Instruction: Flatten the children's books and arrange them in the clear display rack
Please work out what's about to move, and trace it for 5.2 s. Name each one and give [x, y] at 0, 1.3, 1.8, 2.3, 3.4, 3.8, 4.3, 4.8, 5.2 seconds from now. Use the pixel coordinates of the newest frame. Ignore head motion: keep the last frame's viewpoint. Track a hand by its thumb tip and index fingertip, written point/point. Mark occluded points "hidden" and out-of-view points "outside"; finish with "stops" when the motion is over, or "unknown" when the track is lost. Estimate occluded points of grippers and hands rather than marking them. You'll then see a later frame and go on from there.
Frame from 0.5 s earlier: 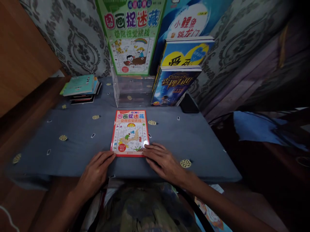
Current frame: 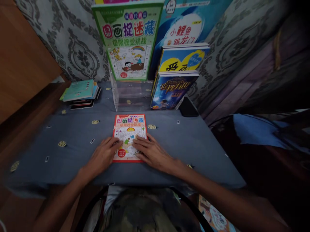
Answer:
red-bordered children's picture book: [130, 137] [130, 138] [122, 140] [118, 131] [109, 131] stops
left hand: [112, 148]/[124, 143] [126, 138]/[135, 133] [124, 137]/[126, 135] [123, 129]/[122, 128] [123, 134]/[124, 132] [126, 130]/[124, 132] stops
right hand: [136, 154]/[130, 147] [142, 138]/[138, 132] [132, 149]/[128, 146] [126, 139]/[122, 136] [139, 119]/[135, 120] [141, 118]/[137, 117] [141, 118]/[137, 117] [139, 120]/[134, 116] [134, 127]/[132, 123]

